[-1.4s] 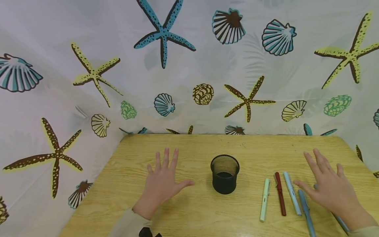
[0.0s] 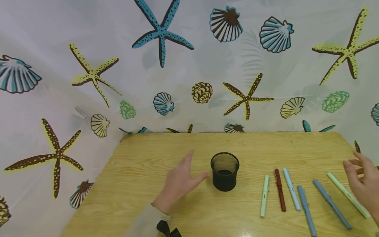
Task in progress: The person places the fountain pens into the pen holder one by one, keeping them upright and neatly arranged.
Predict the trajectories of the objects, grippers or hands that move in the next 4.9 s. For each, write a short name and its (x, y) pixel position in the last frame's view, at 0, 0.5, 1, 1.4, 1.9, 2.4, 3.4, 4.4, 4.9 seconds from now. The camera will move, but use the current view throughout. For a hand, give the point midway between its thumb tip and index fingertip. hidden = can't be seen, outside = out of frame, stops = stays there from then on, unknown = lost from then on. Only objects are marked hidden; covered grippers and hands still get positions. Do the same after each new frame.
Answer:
light green fountain pen: (348, 195) (348, 195) (348, 195) (348, 195) (348, 195) (348, 194) (346, 192) (340, 182) (334, 178)
left hand: (191, 157) (197, 156) (202, 157) (207, 158) (211, 157) (214, 157) stops
right hand: (324, 152) (320, 157) (317, 166) (319, 173) (315, 176) (312, 180) (313, 176) (309, 167) (303, 160)

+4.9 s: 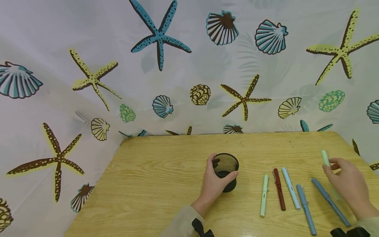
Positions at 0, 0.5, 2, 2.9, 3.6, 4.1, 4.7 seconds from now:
light green fountain pen: (332, 176) (316, 171) (284, 158) (260, 150) (243, 147) (237, 151) (236, 157)
right hand: (302, 159) (290, 155) (264, 148) (244, 143) (227, 139) (223, 143) (222, 147)

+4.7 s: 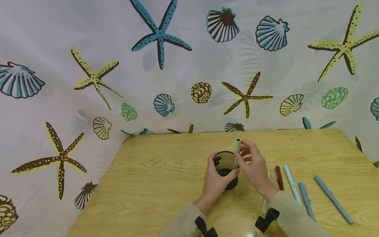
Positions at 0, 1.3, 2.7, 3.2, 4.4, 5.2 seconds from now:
light green fountain pen: (237, 155) (235, 161) (229, 167) stops
right hand: (223, 145) (224, 151) (244, 154) (253, 155) (277, 161) (289, 166)

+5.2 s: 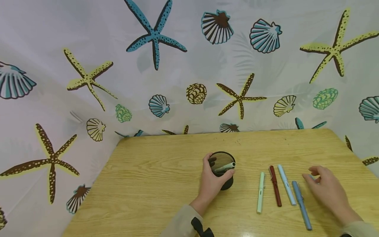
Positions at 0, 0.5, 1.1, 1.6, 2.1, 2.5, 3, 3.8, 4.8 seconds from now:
blue fountain pen: (325, 197) (325, 197) (325, 196) (325, 194) (324, 191) (321, 187) (318, 183) (309, 177) (279, 168)
right hand: (283, 166) (289, 171) (291, 177) (292, 177) (292, 174) (288, 170) (287, 166) (282, 158) (257, 152)

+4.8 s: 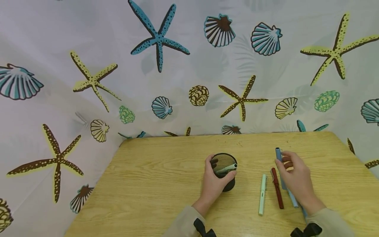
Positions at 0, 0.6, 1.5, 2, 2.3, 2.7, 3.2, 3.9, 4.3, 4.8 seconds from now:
blue fountain pen: (281, 169) (269, 163) (249, 156) (241, 148) (238, 145) (235, 146) (235, 150) (233, 156) (231, 159) (229, 162)
right hand: (259, 153) (248, 150) (232, 143) (225, 137) (223, 135) (221, 136) (221, 141) (221, 147) (221, 148) (223, 150)

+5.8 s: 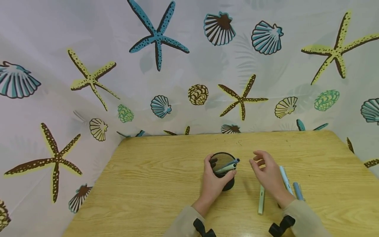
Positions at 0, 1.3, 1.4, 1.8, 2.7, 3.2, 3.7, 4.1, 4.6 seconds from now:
blue fountain pen: (298, 192) (298, 192) (298, 192) (298, 192) (298, 192) (298, 192) (304, 209) (305, 209) (306, 206)
right hand: (235, 152) (256, 159) (257, 160) (262, 165) (275, 178) (277, 182) (277, 184) (277, 183) (279, 178)

